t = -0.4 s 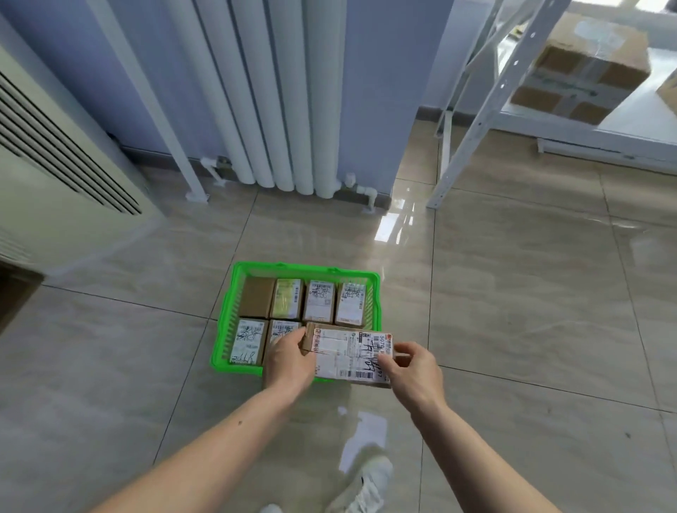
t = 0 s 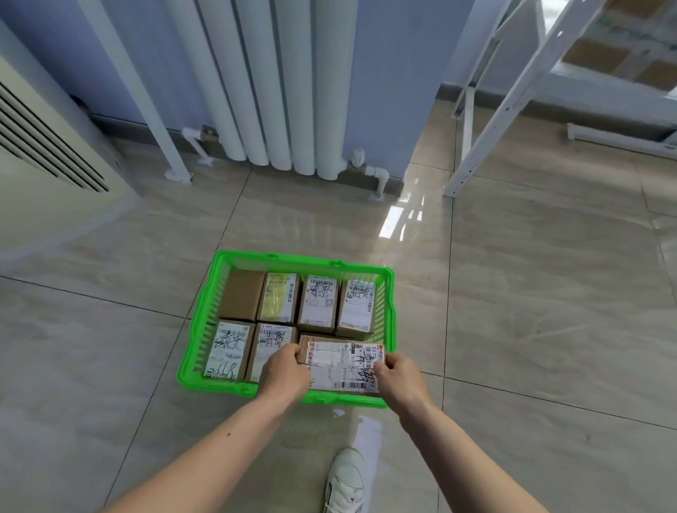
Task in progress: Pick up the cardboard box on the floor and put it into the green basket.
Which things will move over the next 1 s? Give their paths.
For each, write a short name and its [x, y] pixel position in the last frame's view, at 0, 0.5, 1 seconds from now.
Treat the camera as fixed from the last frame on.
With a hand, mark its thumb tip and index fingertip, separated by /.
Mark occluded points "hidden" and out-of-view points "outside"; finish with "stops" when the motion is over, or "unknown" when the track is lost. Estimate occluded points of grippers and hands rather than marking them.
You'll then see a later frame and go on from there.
left hand: [296, 367]/[307, 360] [304, 350]/[307, 349] [306, 358]/[307, 350]
right hand: [376, 363]/[367, 367] [351, 352]/[348, 361] [356, 357]/[354, 369]

